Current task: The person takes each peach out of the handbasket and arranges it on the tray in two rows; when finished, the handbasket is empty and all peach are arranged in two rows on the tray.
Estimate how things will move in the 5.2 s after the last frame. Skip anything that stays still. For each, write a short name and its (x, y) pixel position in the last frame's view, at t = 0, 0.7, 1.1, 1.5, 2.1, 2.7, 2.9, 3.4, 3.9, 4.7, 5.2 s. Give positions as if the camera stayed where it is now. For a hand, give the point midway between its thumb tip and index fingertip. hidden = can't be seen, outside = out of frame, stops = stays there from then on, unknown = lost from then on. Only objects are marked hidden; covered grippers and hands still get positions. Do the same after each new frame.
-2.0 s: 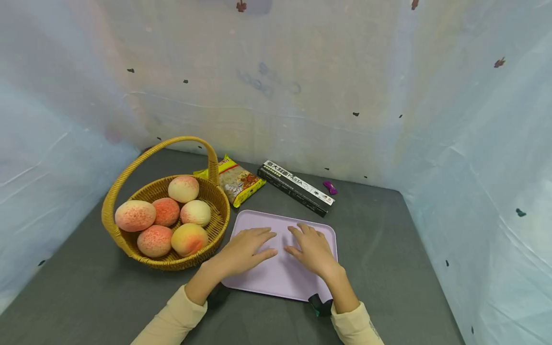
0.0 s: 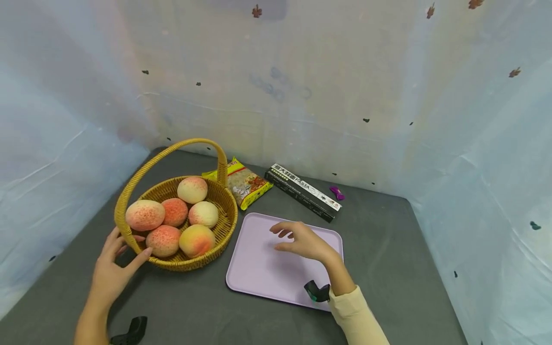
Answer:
pink speckled peach: (146, 215) (146, 215) (146, 215) (146, 215) (146, 215) (144, 216) (141, 215) (150, 198) (168, 193) (181, 196) (223, 189)
right hand: (269, 240) (220, 221) (203, 218) (181, 203) (135, 216) (127, 222) (128, 228) (140, 203) (156, 192) (171, 192) (211, 186)

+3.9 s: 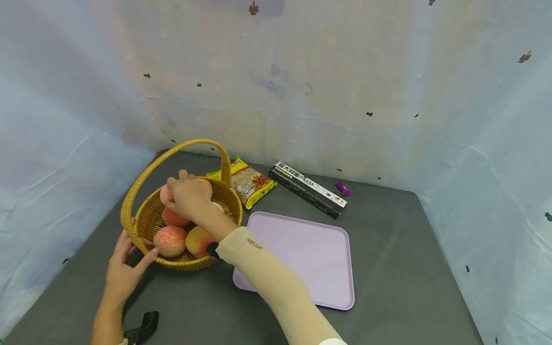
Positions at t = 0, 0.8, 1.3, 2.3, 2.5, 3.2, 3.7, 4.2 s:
pink speckled peach: (172, 195) (185, 196) (225, 188) (259, 217) stops
right hand: (161, 193) (175, 193) (214, 186) (251, 216) (252, 219) (254, 221) (255, 219) (255, 204)

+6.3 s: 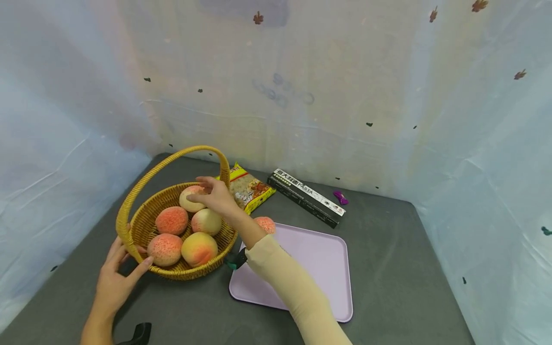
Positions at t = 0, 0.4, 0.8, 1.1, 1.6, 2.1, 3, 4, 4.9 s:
cream and pink peach: (193, 198) (194, 198) (193, 198) (192, 199) (192, 199) (191, 200) (192, 199) (241, 208) (290, 232)
right hand: (187, 188) (194, 188) (189, 190) (186, 192) (184, 190) (182, 193) (184, 194) (238, 204) (288, 229)

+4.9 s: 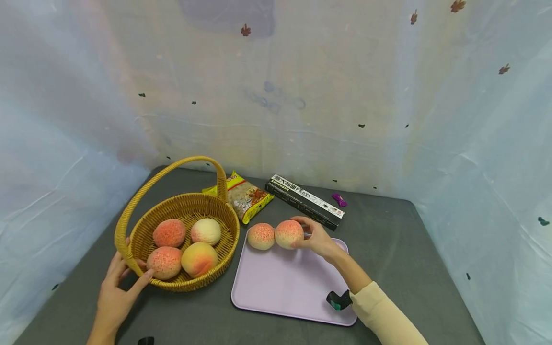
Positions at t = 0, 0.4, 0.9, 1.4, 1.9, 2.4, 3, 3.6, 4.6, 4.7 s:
cream and pink peach: (289, 234) (290, 237) (294, 241) stops
right hand: (287, 233) (288, 235) (292, 240) (290, 243) (287, 233) (251, 217) (208, 222) (194, 231) (194, 237) (195, 238)

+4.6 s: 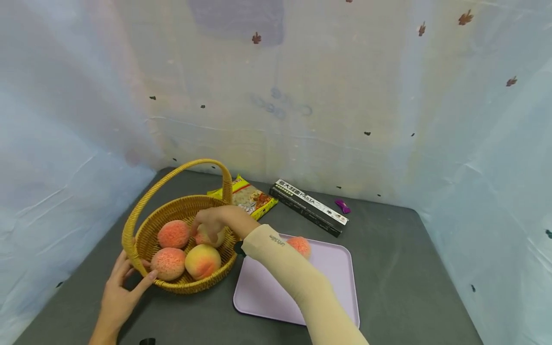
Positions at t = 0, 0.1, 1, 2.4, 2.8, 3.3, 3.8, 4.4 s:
cream and pink peach: (210, 234) (209, 233) (214, 235) (229, 222) (255, 226) (285, 232) (320, 243) (332, 256)
right hand: (198, 239) (199, 239) (200, 235) (221, 220) (248, 223) (279, 230) (316, 242) (329, 255)

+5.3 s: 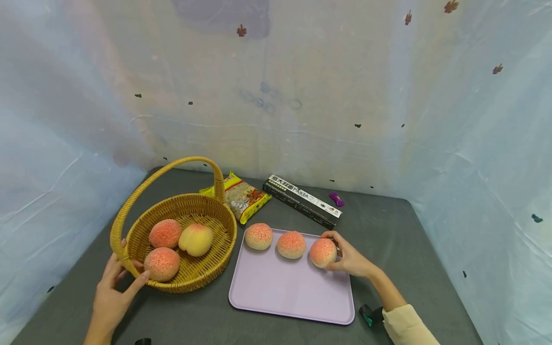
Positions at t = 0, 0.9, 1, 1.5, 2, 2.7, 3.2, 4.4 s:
right hand: (319, 253) (320, 251) (320, 251) (317, 242) (296, 228) (258, 216) (227, 214) (182, 224)

